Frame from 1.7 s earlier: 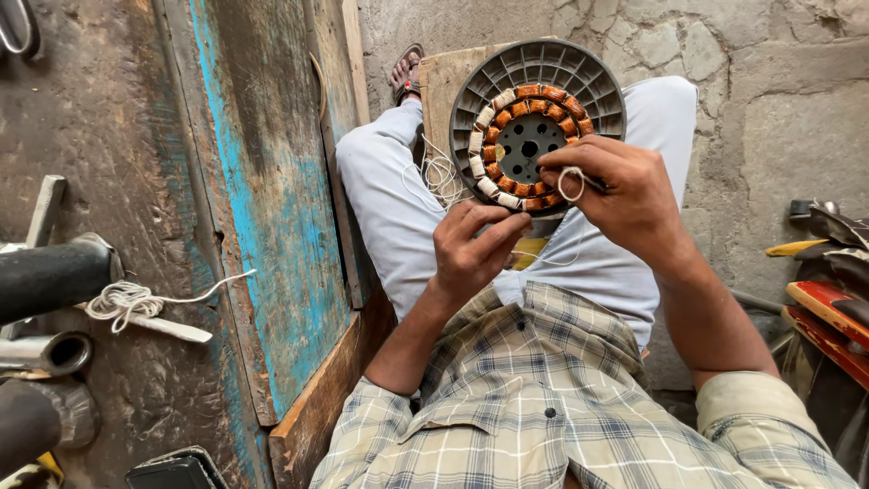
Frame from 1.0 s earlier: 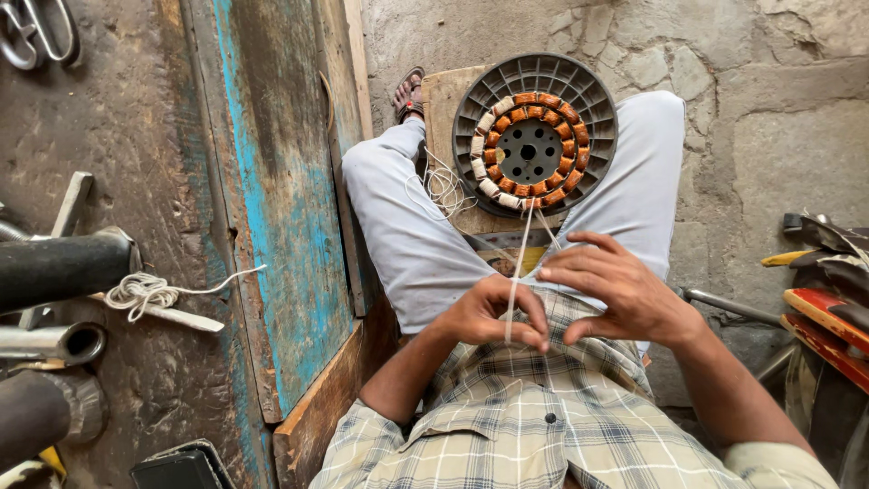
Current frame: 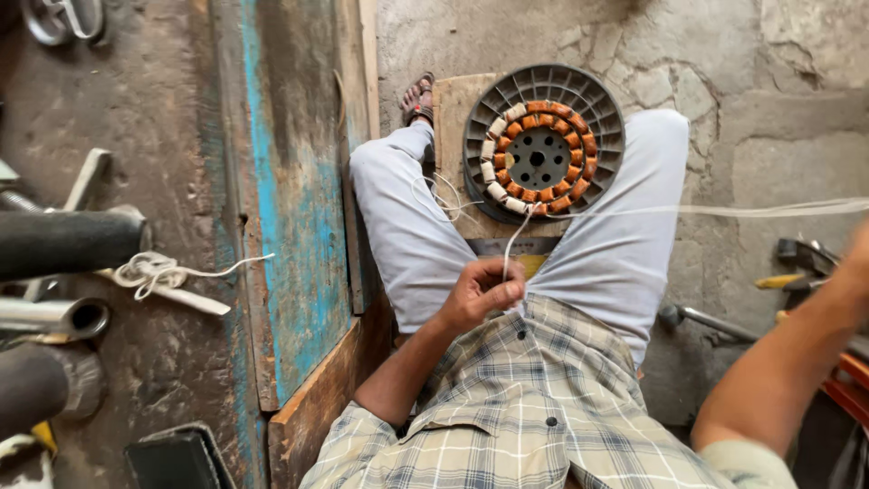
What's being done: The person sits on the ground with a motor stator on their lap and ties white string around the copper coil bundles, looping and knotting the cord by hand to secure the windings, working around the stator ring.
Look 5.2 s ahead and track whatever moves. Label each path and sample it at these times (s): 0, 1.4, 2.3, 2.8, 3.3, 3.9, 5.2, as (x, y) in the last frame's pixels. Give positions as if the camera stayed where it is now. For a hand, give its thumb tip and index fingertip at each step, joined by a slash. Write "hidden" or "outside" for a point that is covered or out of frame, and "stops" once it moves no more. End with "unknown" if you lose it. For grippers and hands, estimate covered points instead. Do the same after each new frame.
white lacing string: (570, 215) (571, 201) (601, 185) (529, 215) (558, 153) (558, 155) (574, 193)
thin wire needle: hidden hidden hidden (534, 247) (547, 211) stops
left hand: (514, 288)/(515, 295) (529, 291)/(533, 291) (520, 246)/(533, 236) (519, 244)/(545, 234) (547, 219)/(547, 197) (545, 223)/(542, 207) (540, 212)/(548, 208)
right hand: (800, 184)/(832, 167) (656, 203)/(641, 187) (719, 139)/(713, 135) (547, 241)/(539, 227) (564, 222)/(574, 219) (561, 233)/(570, 227) (573, 244)/(572, 238)

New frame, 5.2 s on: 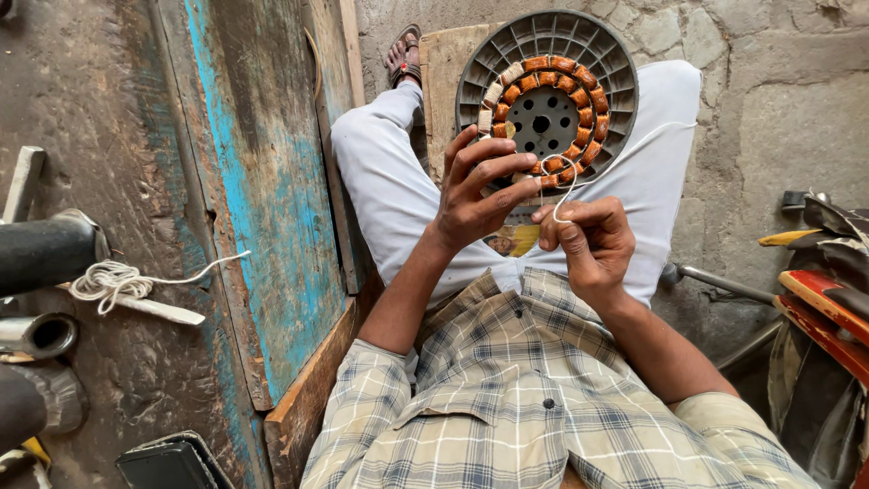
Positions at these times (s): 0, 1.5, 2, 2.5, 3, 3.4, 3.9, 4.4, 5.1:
white lacing string: (570, 170) (575, 169) (559, 189) (538, 150) (532, 152) (532, 152) (532, 148) (580, 202) (537, 207)
left hand: (533, 191)/(542, 187) (536, 191)/(542, 177) (538, 195)/(531, 179) (534, 194)/(553, 192) (533, 199)/(538, 198) (538, 195)/(535, 191) (542, 197)/(533, 179) (541, 198)/(531, 182) (529, 188)/(525, 171)
right hand: (569, 226)/(568, 219) (568, 230)/(571, 222) (553, 209)/(559, 205) (529, 111)/(536, 109) (523, 112)/(533, 108) (522, 111)/(534, 110) (524, 110)/(532, 89) (685, 224)/(667, 232) (534, 237)/(530, 237)

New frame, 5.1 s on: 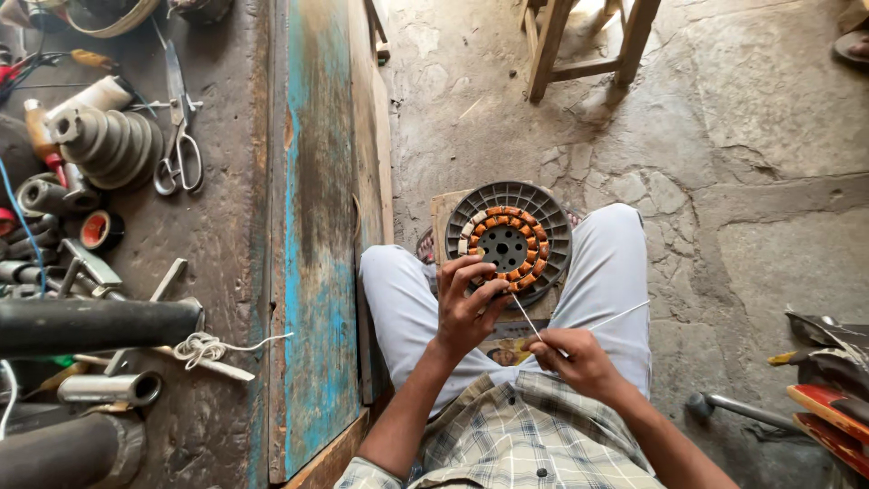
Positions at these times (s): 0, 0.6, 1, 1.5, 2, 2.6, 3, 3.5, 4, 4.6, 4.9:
white lacing string: (527, 318) (514, 304) (510, 292) (508, 294) (506, 293) (529, 326) (559, 309) (559, 298) (566, 297) (562, 297) (572, 296)
left hand: (513, 298)/(505, 284) (508, 295)/(505, 282) (504, 288)/(505, 275) (505, 286)/(506, 274) (511, 293)/(506, 277) (543, 327)/(537, 315) (556, 311)/(555, 296) (557, 320)/(554, 301) (556, 320)/(551, 303) (547, 337)/(546, 311) (546, 338)/(545, 322)
right hand: (526, 343)/(525, 344) (541, 323)/(540, 349) (504, 329)/(511, 345) (499, 333)/(508, 346) (488, 353)/(500, 345) (515, 338)/(523, 326) (372, 377)/(351, 348) outside outside (475, 372)/(471, 353) (545, 346)/(549, 297)

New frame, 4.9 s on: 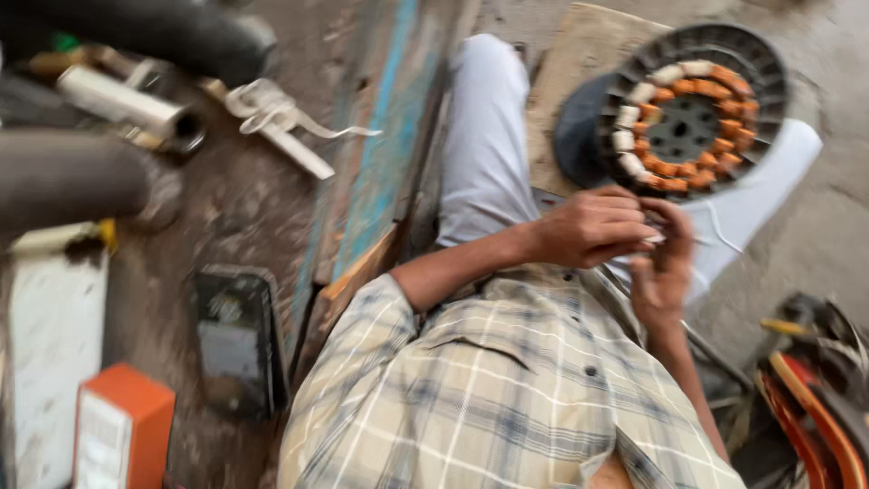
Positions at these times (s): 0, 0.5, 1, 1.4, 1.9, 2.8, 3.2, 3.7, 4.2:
white lacing string: (709, 224) (679, 260) (675, 245) (750, 253) (662, 182) (629, 188) (666, 151) (582, 145) (618, 160)
thin wire needle: hidden (630, 253) (582, 233) hidden hidden hidden hidden hidden hidden
left hand: (643, 251)/(654, 235) (627, 259)/(634, 248) (573, 237)/(580, 229) (613, 278)/(625, 232) (519, 111)/(504, 79) (608, 254)/(624, 226) (529, 84)/(516, 49) (507, 69)/(513, 87) (497, 97)/(535, 118)
right hand: (631, 256)/(663, 207) (750, 275)/(724, 275) (789, 258)/(772, 258) (603, 261)/(615, 245) (727, 235)/(738, 229) (630, 242)/(641, 226) (782, 230)/(795, 225) (704, 215)/(715, 207) (683, 220)/(693, 210)

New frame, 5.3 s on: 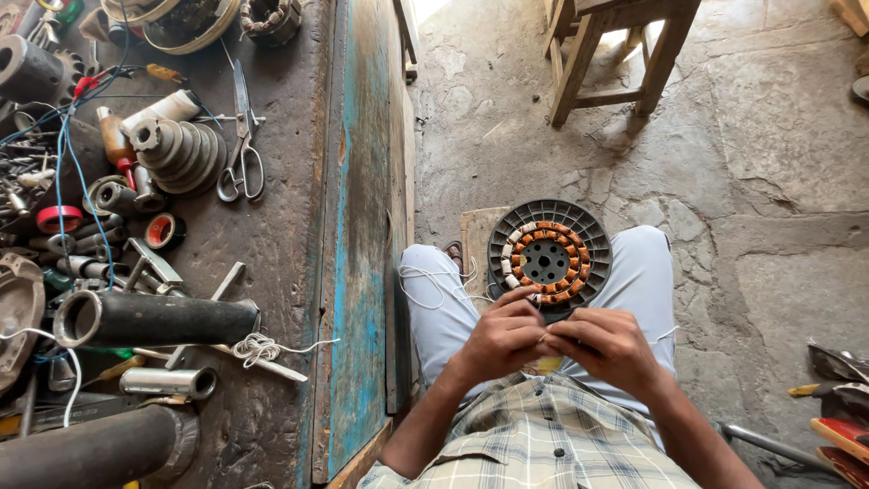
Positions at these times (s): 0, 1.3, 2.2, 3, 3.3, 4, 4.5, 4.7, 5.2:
thin wire needle: hidden (561, 333) (554, 332) (565, 339) (576, 314) (565, 324) (577, 305) stops
left hand: (555, 353)/(546, 339) (554, 357)/(537, 360) (556, 342)/(551, 326) (560, 344)/(556, 334) (545, 336)/(545, 331) (535, 335)/(538, 329) (550, 329)/(534, 322) (546, 326)/(534, 319) (536, 320)/(531, 319)
right hand: (553, 341)/(557, 328) (614, 290)/(615, 278) (563, 345)/(563, 330) (573, 347)/(574, 330) (587, 322)/(590, 311) (598, 333)/(606, 326) (594, 311)/(607, 313) (593, 309)/(608, 309) (591, 300)/(600, 299)

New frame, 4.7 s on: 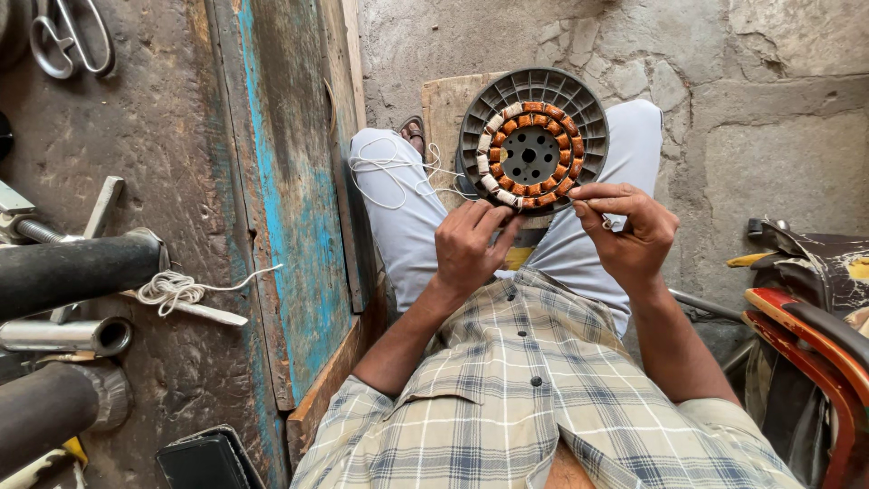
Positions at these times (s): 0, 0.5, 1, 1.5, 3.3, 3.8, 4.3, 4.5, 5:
white lacing string: (407, 177) (405, 174) (404, 172) (529, 222) (515, 207) (609, 209) (641, 187) (564, 206) (632, 185)
thin wire needle: (559, 198) (552, 195) (527, 191) hidden hidden hidden hidden hidden hidden
left hand: (521, 221)/(508, 214) (510, 215)/(505, 215) (521, 220)/(519, 209) (536, 248)/(532, 233) (507, 229)/(517, 234) (504, 230)/(513, 234) (501, 223)/(511, 228) (506, 223)/(516, 228) (499, 222)/(509, 227)
right hand: (576, 202)/(593, 203) (574, 191)/(585, 190) (534, 182)/(537, 170) (519, 282)/(525, 274) (590, 208)/(583, 190) (695, 172)/(727, 140) (802, 135)/(826, 115) (593, 211)/(609, 171) (786, 152)/(815, 132)

